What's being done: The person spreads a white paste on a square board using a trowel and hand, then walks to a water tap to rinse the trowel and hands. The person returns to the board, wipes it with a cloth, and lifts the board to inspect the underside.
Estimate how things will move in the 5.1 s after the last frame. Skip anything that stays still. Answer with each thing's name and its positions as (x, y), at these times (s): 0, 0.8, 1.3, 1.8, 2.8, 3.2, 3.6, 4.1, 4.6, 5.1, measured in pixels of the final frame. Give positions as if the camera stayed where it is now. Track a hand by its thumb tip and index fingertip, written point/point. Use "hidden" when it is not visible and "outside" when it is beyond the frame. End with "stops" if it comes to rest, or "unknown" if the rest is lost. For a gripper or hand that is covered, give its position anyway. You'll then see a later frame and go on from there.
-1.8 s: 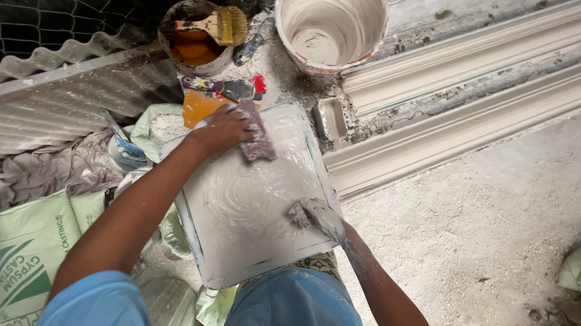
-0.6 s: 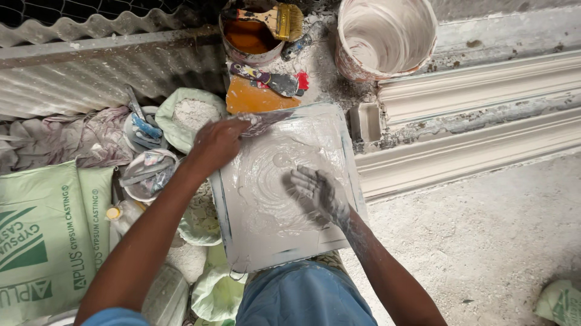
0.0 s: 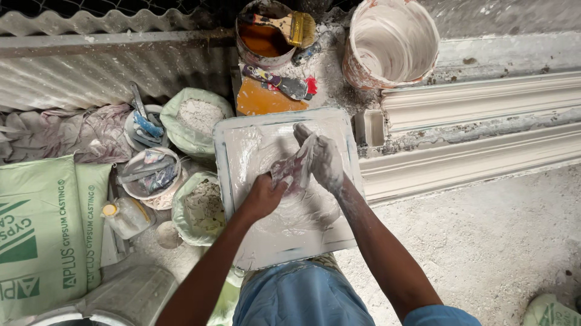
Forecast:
maroon plastic scraper: (293, 167) (262, 141) (277, 166) (249, 130) (214, 124) (226, 115) (234, 117) (246, 130) (247, 139) (184, 147)
left hand: (283, 181)/(285, 183) (257, 154)/(256, 145) (271, 174)/(272, 174) (241, 149)/(243, 139) (194, 129)/(210, 126) (200, 122)/(220, 116) (218, 128)/(225, 127) (223, 135)/(234, 134) (228, 150)/(240, 151) (160, 159)/(182, 154)
right hand: (324, 133)/(301, 123) (298, 133)/(284, 125) (294, 141)/(293, 110) (320, 161)/(314, 141) (327, 187)/(336, 161) (325, 190)/(332, 163) (323, 191)/(329, 163) (321, 188)/(328, 161) (335, 195)/(334, 166) (328, 191)/(331, 167)

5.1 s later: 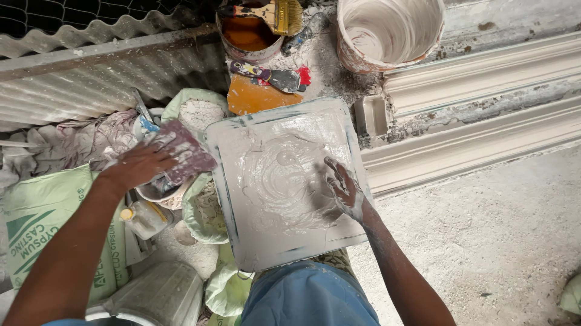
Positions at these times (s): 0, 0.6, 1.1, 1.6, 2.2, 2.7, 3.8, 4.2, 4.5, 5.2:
maroon plastic scraper: (182, 152) (228, 144) (233, 139) (236, 157) (225, 188) (218, 260) (225, 281) (250, 227) (246, 228) (218, 283)
left hand: (158, 167)/(181, 160) (217, 159)/(238, 146) (220, 157)/(236, 145) (234, 183)/(244, 163) (230, 207)/(235, 192) (220, 297)/(226, 272) (238, 291)/(223, 283) (259, 238)/(253, 232) (253, 240)/(252, 233) (240, 293)/(227, 287)
right hand: (331, 185)/(331, 160) (288, 166)/(281, 151) (267, 179)/(260, 157) (288, 184)/(285, 162) (309, 188)/(300, 173) (331, 187)/(326, 169) (239, 226)/(235, 216) (267, 212)/(252, 207) (269, 205)/(255, 208) (269, 256)/(247, 250)

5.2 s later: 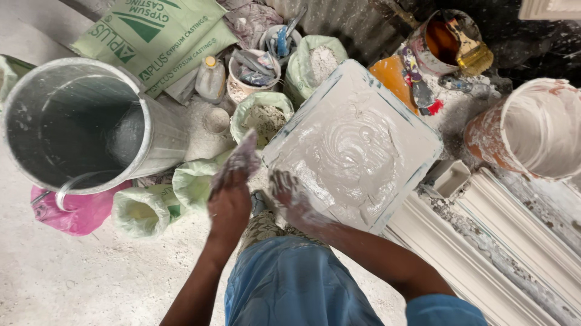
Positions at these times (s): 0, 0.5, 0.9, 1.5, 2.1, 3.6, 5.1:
maroon plastic scraper: (238, 161) (286, 181) (295, 180) (330, 201) (330, 218) (328, 236) (357, 96)
left hand: (241, 183)/(238, 170) (294, 198)/(294, 181) (304, 197)/(302, 179) (324, 205)/(342, 188) (336, 240)/(339, 227) (323, 246)/(337, 246) (362, 114)/(366, 98)
right hand: (275, 192)/(267, 171) (311, 200)/(305, 183) (346, 206)/(345, 187) (384, 217)/(392, 196) (401, 233)/(372, 218) (412, 234)/(380, 224) (417, 232)/(402, 223)

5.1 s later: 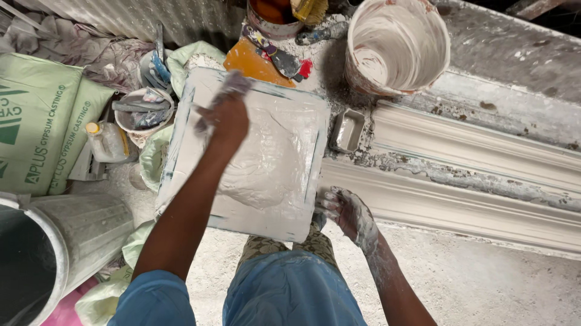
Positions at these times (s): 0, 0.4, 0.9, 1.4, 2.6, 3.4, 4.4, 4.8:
maroon plastic scraper: (229, 94) (279, 93) (167, 129) (185, 161) (147, 196) (170, 183) (165, 183) (234, 155)
left hand: (244, 108)/(239, 90) (277, 112)/(278, 94) (177, 151)/(169, 136) (193, 184)/(181, 165) (163, 222)/(145, 209) (179, 209)/(169, 198) (175, 210)/(160, 192) (228, 173)/(231, 153)
right hand: (347, 191)/(332, 190) (343, 192)/(328, 189) (242, 147)/(241, 117) (249, 153)/(262, 121) (216, 199)/(203, 172) (242, 185)/(256, 154) (257, 226)/(242, 200) (313, 170)/(288, 163)

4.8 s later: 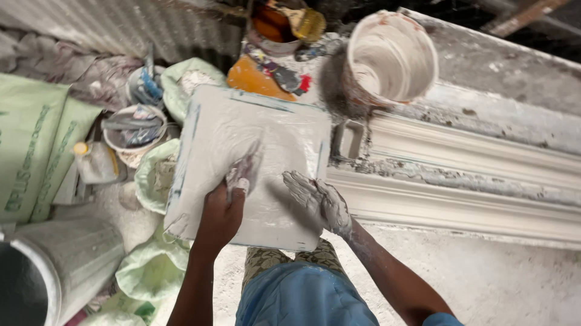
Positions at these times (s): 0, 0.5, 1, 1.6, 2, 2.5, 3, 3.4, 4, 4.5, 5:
maroon plastic scraper: (244, 170) (347, 219) (466, 302) outside outside outside outside outside outside outside outside
left hand: (240, 188)/(241, 168) (334, 222)/(340, 213) (453, 297)/(450, 295) outside outside outside outside outside outside outside outside
right hand: (319, 181)/(293, 175) (389, 236)/(365, 220) outside/(473, 309) outside outside outside outside outside outside outside outside

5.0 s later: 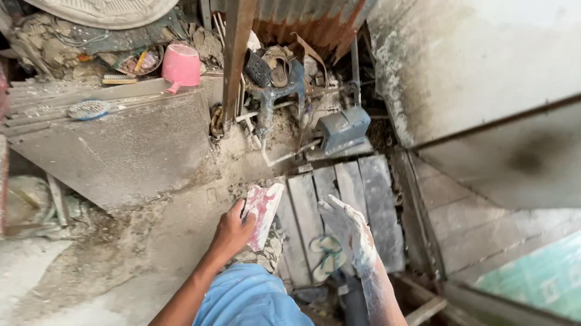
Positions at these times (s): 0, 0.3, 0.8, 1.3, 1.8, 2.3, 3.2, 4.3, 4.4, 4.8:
maroon plastic scraper: (261, 214) (313, 167) (269, 152) (288, 224) (260, 196) (238, 207) (207, 201) stops
left hand: (253, 212)/(248, 208) (306, 172)/(299, 164) (273, 169)/(265, 169) (293, 234)/(278, 237) (261, 209)/(252, 204) (239, 207)/(231, 202) (237, 151)/(243, 144) (236, 147)/(242, 146) (240, 149)/(244, 148) (234, 151)/(238, 149)
right hand: (348, 212)/(330, 202) (377, 169)/(353, 168) (303, 107)/(287, 124) (278, 142)/(271, 161) (289, 149)/(271, 149) (256, 157)/(254, 163) (232, 142)/(223, 147) (233, 150)/(229, 155) (228, 149)/(225, 155) (230, 150)/(220, 151)

